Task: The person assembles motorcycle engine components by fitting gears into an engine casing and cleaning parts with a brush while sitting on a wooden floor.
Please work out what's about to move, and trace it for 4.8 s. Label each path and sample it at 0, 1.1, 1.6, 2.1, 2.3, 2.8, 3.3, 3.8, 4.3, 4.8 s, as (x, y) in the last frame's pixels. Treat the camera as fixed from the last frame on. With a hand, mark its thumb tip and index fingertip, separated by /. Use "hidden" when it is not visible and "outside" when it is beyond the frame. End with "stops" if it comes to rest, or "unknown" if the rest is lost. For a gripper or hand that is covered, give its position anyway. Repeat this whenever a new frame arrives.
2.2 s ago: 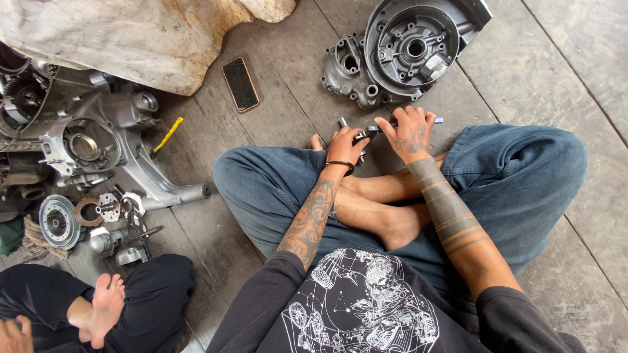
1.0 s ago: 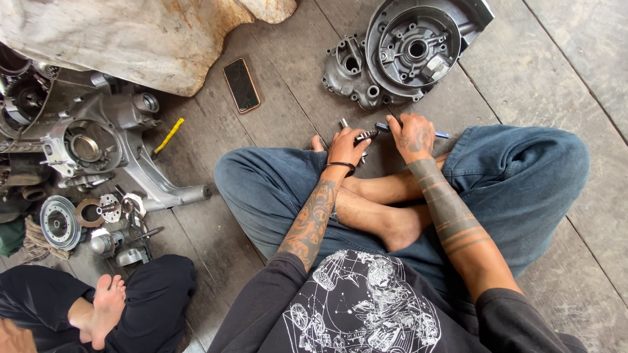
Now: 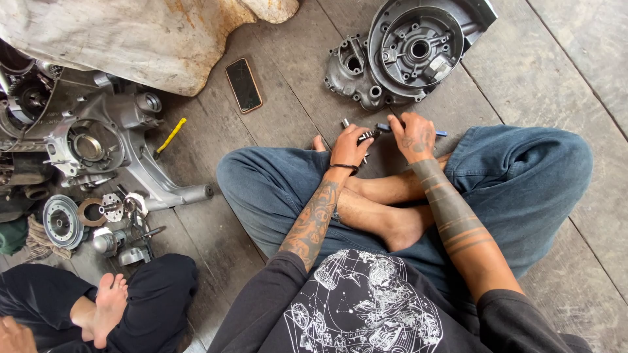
blue-handled brush: (412, 130) (422, 124) (424, 122) (422, 123) (421, 123) (418, 123) (418, 125) (417, 124) (422, 124) (416, 124)
metal gear shaft: (357, 138) (370, 131) (371, 131) (372, 131) (372, 130) (372, 130) (375, 131) (372, 131) stops
right hand: (389, 117)/(404, 131) (400, 107)/(410, 119) (399, 106)/(408, 119) (395, 109)/(406, 120) stops

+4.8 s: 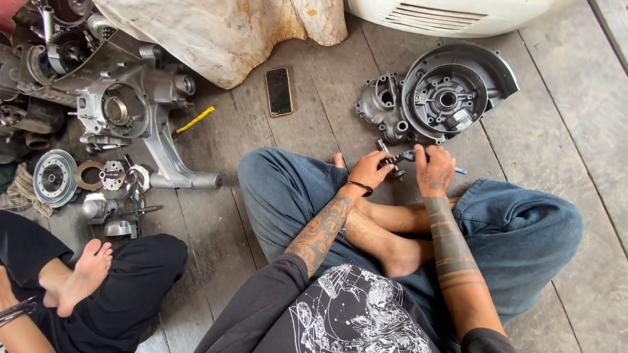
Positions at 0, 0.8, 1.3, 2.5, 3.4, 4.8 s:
right hand: (415, 147)/(425, 158) (405, 152)/(416, 161) (403, 155)/(422, 157) (397, 158)/(416, 159) (399, 156)/(417, 157) (410, 150)/(425, 150)

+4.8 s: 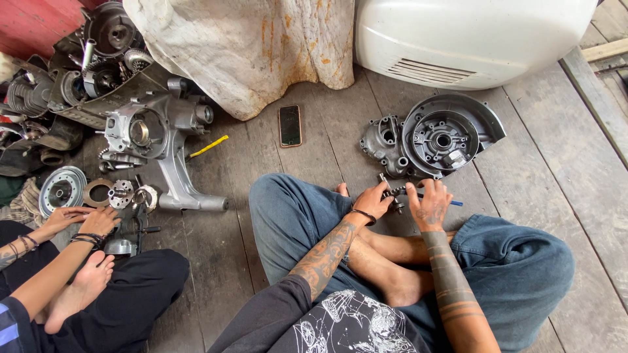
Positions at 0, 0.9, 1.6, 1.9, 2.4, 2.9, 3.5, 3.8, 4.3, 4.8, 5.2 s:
right hand: (409, 183)/(422, 184) (402, 188)/(421, 190) (399, 188)/(420, 192) (399, 187)/(421, 192) (397, 189)/(420, 192) (397, 187)/(420, 191) (397, 191)/(420, 192) (398, 191)/(420, 195) (404, 190)/(425, 197) (407, 192)/(428, 200) (408, 192)/(429, 201)

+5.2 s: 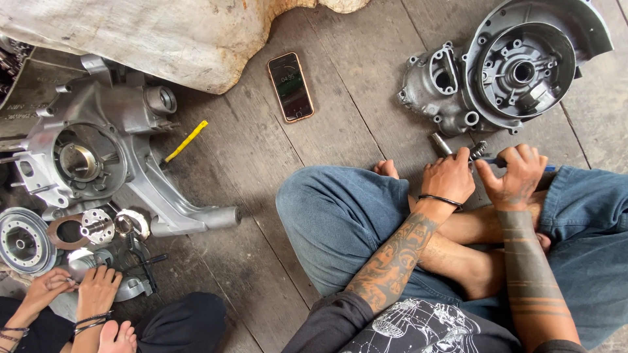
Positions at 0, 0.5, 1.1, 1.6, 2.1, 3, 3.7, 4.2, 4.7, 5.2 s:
metal gear shaft: (455, 159) (456, 159) (456, 158) (466, 167) (459, 166) (460, 170) (450, 171) (448, 170) (436, 165) (435, 166)
left hand: (467, 167)/(461, 160) (467, 167)/(462, 160) (469, 166)/(461, 161) (468, 175)/(461, 165) (464, 170)/(456, 163) (466, 169)/(463, 160) (467, 171)/(450, 168) (464, 170)/(446, 166) (448, 168)/(436, 163) (450, 169)/(434, 167)
right hand: (477, 160)/(504, 164) (480, 155)/(504, 163) (490, 142)/(509, 155) (479, 154)/(492, 164) (487, 149)/(495, 159) (486, 155)/(490, 161) (494, 153)/(495, 161) (484, 151)/(493, 154) (486, 152)/(492, 154) (481, 157)/(492, 157)

